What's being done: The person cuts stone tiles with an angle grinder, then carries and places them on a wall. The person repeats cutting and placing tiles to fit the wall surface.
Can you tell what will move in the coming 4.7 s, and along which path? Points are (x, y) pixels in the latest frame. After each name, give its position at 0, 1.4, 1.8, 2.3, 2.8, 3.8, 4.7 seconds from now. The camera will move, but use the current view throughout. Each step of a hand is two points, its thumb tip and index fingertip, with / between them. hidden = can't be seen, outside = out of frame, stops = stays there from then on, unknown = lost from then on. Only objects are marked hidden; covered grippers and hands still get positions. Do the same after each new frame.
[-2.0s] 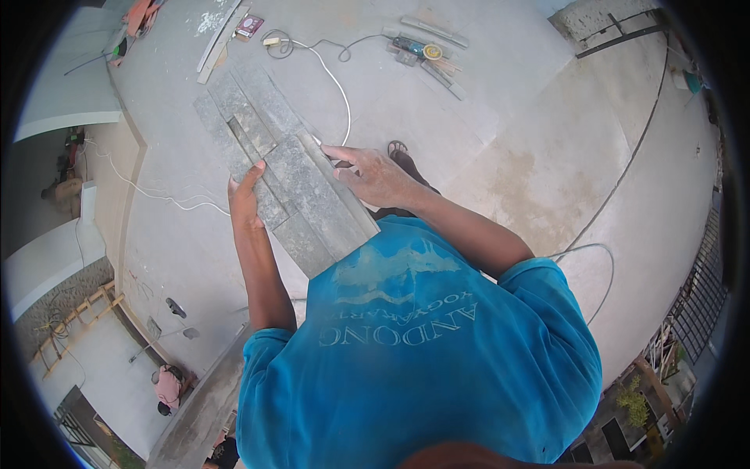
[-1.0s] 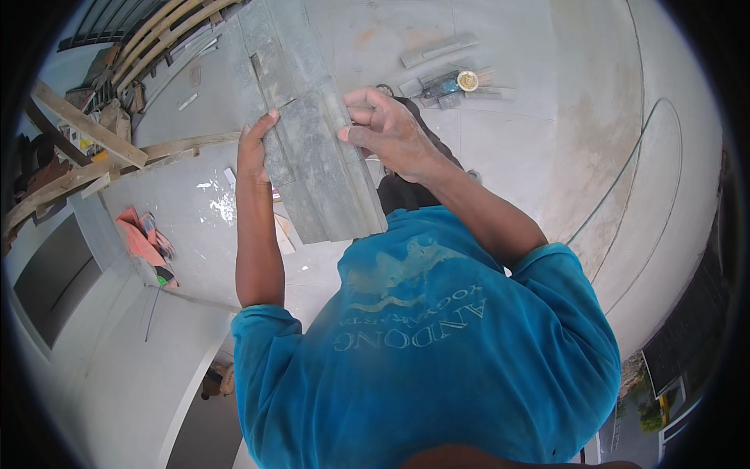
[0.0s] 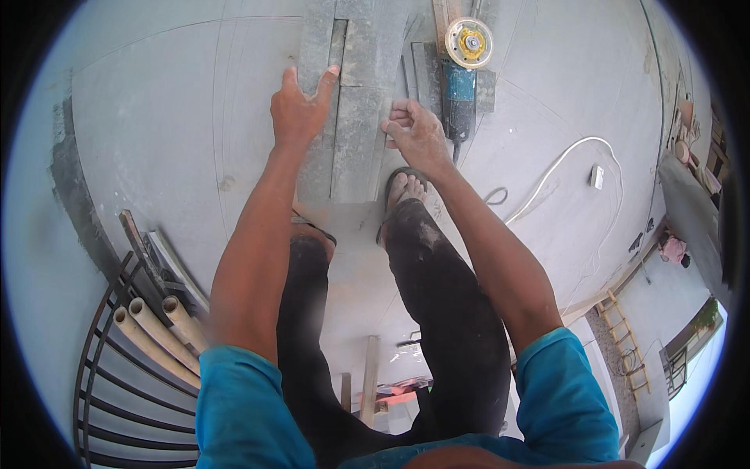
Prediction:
grey stacked-stone tile panel: (352, 84) (332, 31) (332, 31) (332, 31) (332, 31) (332, 31) (337, 40)
teal angle grinder: (462, 80) (485, 92) (476, 100) (472, 96) (460, 84) (438, 74) (473, 85)
left hand: (338, 72)/(294, 79) (465, 171)/(460, 128) (443, 165)/(431, 111) (438, 167)/(439, 115) (430, 149)/(422, 91) outside (318, 8)/(314, 33)
right hand: (385, 125)/(391, 113) (461, 104)/(453, 83) (444, 101)/(461, 88) (450, 91)/(451, 84) (440, 73)/(441, 72) (413, 70)/(424, 61) (434, 70)/(452, 56)

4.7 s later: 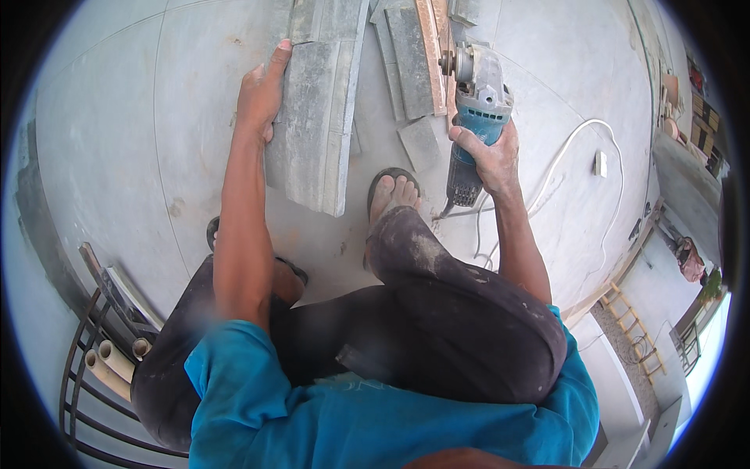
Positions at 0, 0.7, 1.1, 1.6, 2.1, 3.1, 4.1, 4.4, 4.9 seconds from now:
teal angle grinder: (479, 120) (439, 87) (429, 76) (427, 72) (435, 62) (433, 62) (430, 55) (432, 54) (427, 65)
left hand: (288, 40)/(286, 69) (282, 52)/(294, 74) (278, 54)/(290, 72) (277, 55)/(290, 73) (279, 54)/(294, 75) (282, 60)/(295, 83) (282, 55)/(293, 78) stops
right hand: (450, 133)/(469, 106) (418, 110)/(456, 63) (410, 99)/(447, 54) (408, 94)/(447, 47) (413, 87)/(452, 43) (411, 87)/(450, 45) (406, 82)/(446, 38) (409, 80)/(449, 39) (406, 92)/(445, 49)

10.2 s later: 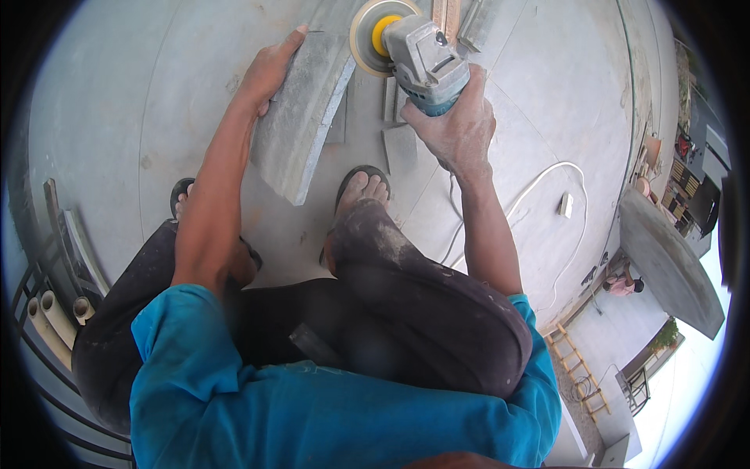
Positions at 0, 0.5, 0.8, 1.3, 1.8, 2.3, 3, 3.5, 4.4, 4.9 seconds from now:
teal angle grinder: (436, 74) (441, 68) (443, 66) (444, 59) (441, 56) (435, 58) (441, 55) (438, 55) (424, 75) (425, 72)

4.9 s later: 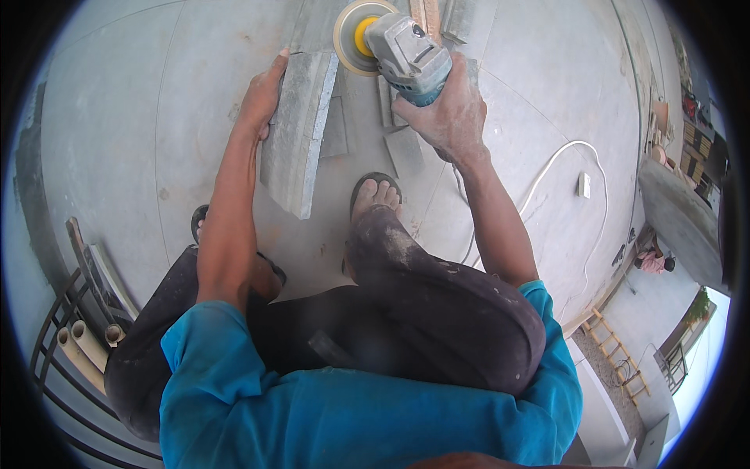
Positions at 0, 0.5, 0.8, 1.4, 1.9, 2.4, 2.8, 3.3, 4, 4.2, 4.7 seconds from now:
grey stacked-stone tile panel: (307, 80) (308, 80) (306, 80) (311, 77) (310, 79) (307, 80) (313, 76) (315, 54) (300, 68) stops
teal angle grinder: (415, 74) (414, 79) (410, 82) (417, 66) (426, 56) (421, 58) (461, 71) (474, 119) (464, 120) stops
left hand: (287, 51)/(294, 73) (288, 49)/(298, 69) (290, 49)/(298, 70) (292, 50)/(303, 74) (294, 52)/(302, 79) (292, 51)/(301, 75) (296, 53)/(288, 78) (294, 43)/(262, 63) (300, 50)/(264, 66) (305, 50)/(270, 68) (298, 58)/(264, 62)
right hand: (400, 104)/(437, 64) (401, 101)/(437, 63) (399, 103)/(435, 60) (402, 91)/(440, 53) (404, 82)/(445, 50) (402, 77)/(442, 49) (436, 80)/(471, 62) (468, 112)/(465, 106) (469, 109)/(449, 105) (469, 113)/(449, 108) (476, 114)/(453, 101)

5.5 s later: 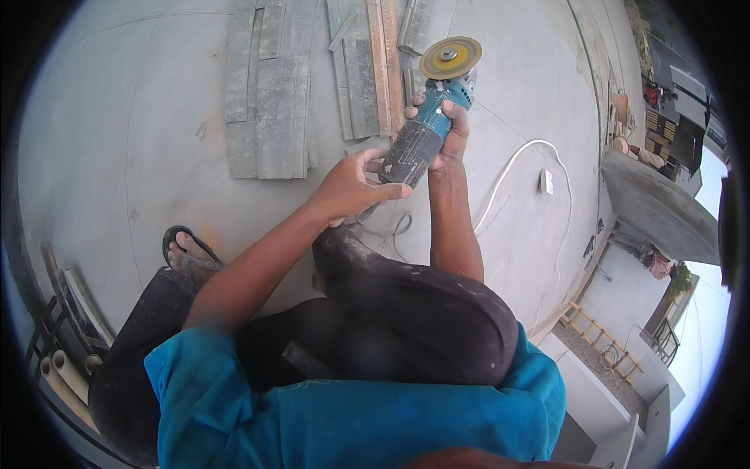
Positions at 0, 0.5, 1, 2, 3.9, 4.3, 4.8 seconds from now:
grey stacked-stone tile panel: (270, 76) (270, 76) (270, 76) (267, 64) (245, 68) (221, 36) (207, 50)
teal angle grinder: (431, 117) (432, 122) (437, 118) (391, 75) (388, 66) stops
left hand: (409, 189)/(390, 160) (405, 186)/(381, 144) (411, 179)/(386, 156) (285, 78)/(212, 79) (178, 26)/(194, 26) outside/(177, 8) (164, 1)/(167, 16)
right hand: (447, 103)/(422, 97) (414, 127)/(404, 118) (427, 134)/(413, 106) (375, 97)/(405, 79) (376, 106)/(412, 73) (372, 109)/(412, 73) (369, 112)/(412, 79)

